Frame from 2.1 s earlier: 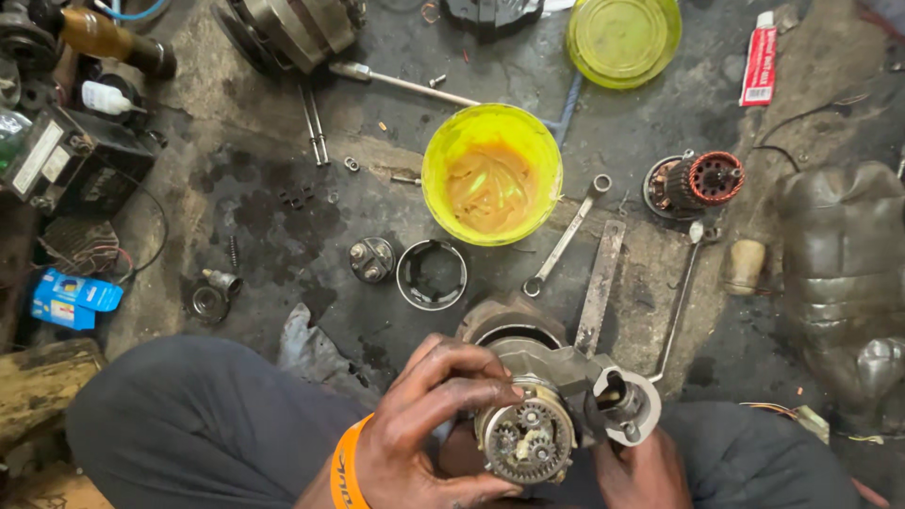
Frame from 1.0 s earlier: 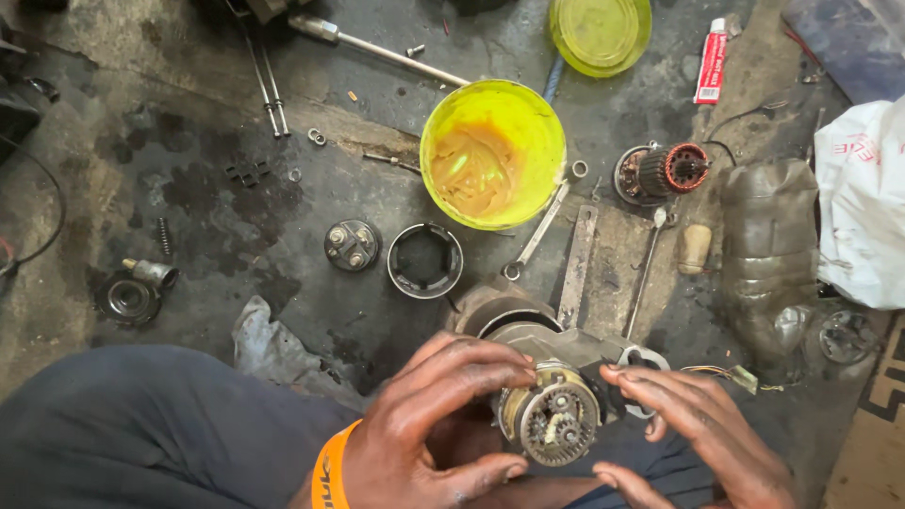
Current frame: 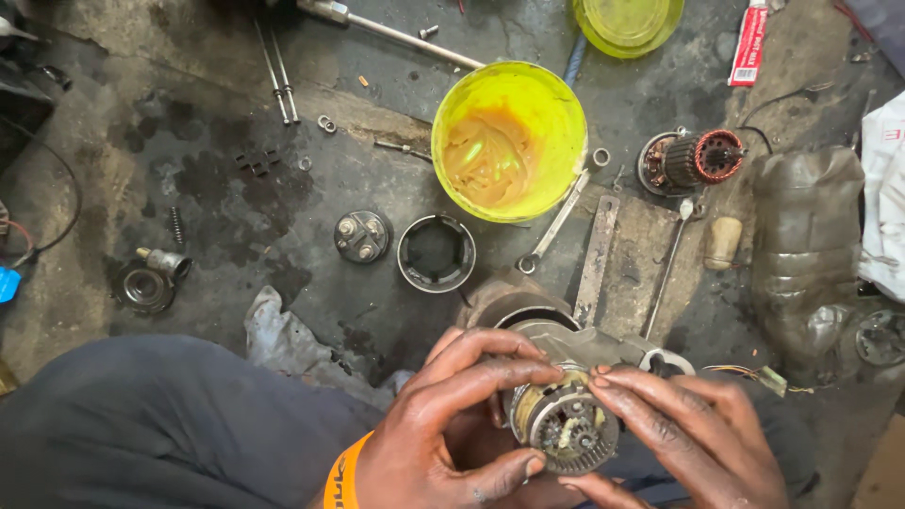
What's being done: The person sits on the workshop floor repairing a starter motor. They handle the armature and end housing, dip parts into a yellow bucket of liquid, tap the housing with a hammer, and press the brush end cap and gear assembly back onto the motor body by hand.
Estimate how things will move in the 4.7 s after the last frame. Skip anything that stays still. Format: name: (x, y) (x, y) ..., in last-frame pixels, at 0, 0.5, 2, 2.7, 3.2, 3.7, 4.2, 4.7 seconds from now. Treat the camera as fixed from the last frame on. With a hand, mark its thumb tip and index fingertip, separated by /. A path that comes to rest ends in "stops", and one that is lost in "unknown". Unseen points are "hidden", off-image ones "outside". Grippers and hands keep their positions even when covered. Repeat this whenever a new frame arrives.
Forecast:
toothed metal ring gear: (573, 431) (577, 430) (596, 426) (586, 429) (582, 427) (568, 426) stops
left hand: (534, 467)/(547, 374) (521, 477)/(552, 370) (545, 475)/(540, 451) (563, 441)/(557, 369) (557, 431)/(559, 358) (398, 295)/(416, 274) (517, 340)/(508, 309) (549, 408)/(530, 321)
right hand: (585, 473)/(603, 385) (582, 462)/(614, 380) (618, 465)/(621, 383) (623, 415)/(618, 368) (618, 402)/(603, 347) (720, 273)/(725, 185) (738, 467)/(751, 428) (713, 472)/(719, 470)

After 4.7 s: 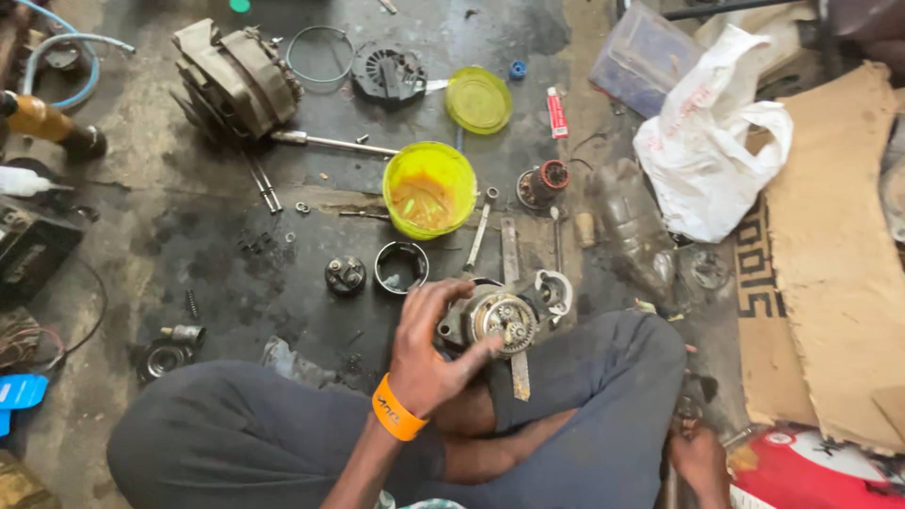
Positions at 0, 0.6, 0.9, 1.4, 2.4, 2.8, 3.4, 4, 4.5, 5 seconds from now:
grey starter motor gear housing: (506, 311) (520, 321) (525, 325) (513, 325) (512, 313) (524, 308) (485, 319) stops
toothed metal ring gear: (508, 324) (507, 326) (514, 330) (512, 328) (512, 324) (512, 326) (428, 282) (422, 284) (423, 287) (428, 289)
hammer: (692, 403) (810, 415) (650, 357) (598, 317) (642, 298) (729, 385) hidden hidden hidden hidden
small planet gear: hidden hidden hidden hidden hidden hidden (522, 334) (530, 333) (527, 333) (595, 359)
left hand: (499, 339)/(471, 286) (524, 369)/(491, 286) (531, 377)/(493, 287) (519, 340)/(504, 290) (520, 341)/(495, 281) (529, 363)/(525, 285) (455, 295)/(418, 213) (453, 293)/(415, 220) (456, 297)/(419, 224) (459, 300)/(424, 228)
right hand: (662, 426)/(668, 425) (729, 412)/(747, 378) (654, 391)/(668, 343) (597, 350)/(597, 310) (644, 344)/(646, 322) (716, 391)/(715, 394) (656, 385)/(654, 354) (534, 350)/(546, 323) (534, 355)/(546, 325) (613, 367)/(592, 351)

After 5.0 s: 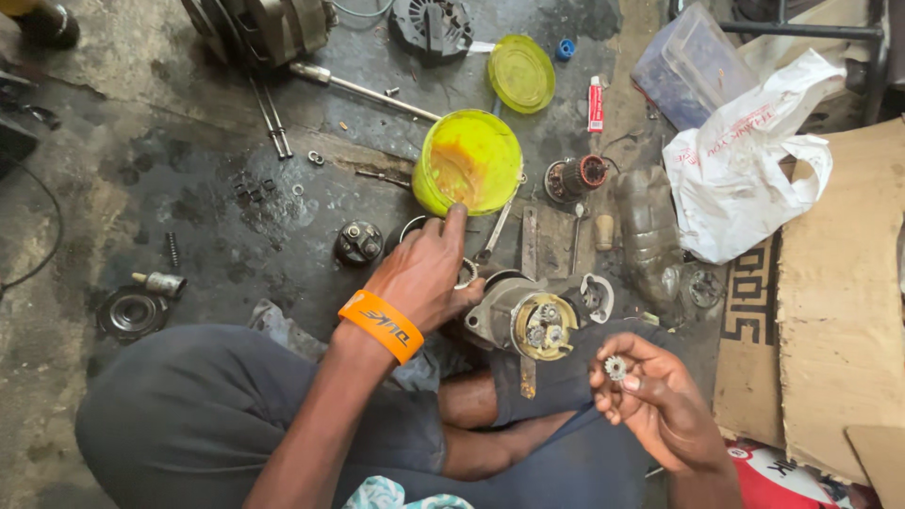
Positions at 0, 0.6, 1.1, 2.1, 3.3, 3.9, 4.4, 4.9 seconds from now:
toothed metal ring gear: (457, 271) (458, 273) (458, 275) (504, 294) stops
small planet gear: (615, 368) (573, 345) (561, 338) (558, 337) (558, 337) (558, 337) (558, 337) hidden
small planet gear: (547, 312) (547, 312) (547, 312) (547, 312) (576, 318) (675, 377) (574, 321) (552, 316)
left hand: (481, 287)/(455, 204) (484, 287)/(458, 205) (485, 289)/(458, 210) (520, 329)/(528, 218) (517, 321)/(516, 211) stops
right hand: (628, 377)/(603, 357) (580, 363)/(577, 326) (574, 360)/(572, 325) (587, 361)/(587, 327) (592, 343)/(590, 312) (702, 386)/(661, 366) (578, 343)/(586, 317) (568, 337)/(577, 311)

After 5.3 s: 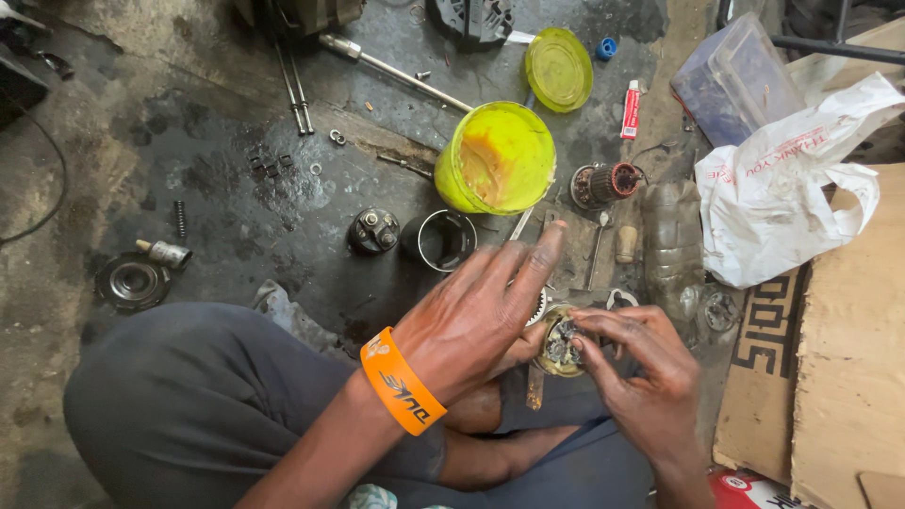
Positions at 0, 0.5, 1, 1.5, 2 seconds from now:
grey starter motor gear housing: (563, 336) (563, 336) (581, 318) (565, 337) (570, 335)
toothed metal ring gear: (526, 304) (540, 315) (581, 355) (574, 352) (569, 355)
left hand: (535, 333)/(554, 223) (547, 348)/(572, 237) (577, 389)/(632, 306) (570, 400)/(602, 297) (569, 405)/(598, 309)
right hand: (584, 339)/(589, 320) (588, 345)/(600, 309) (634, 311)/(642, 291) (585, 318)/(589, 294) (576, 320)/(578, 296)

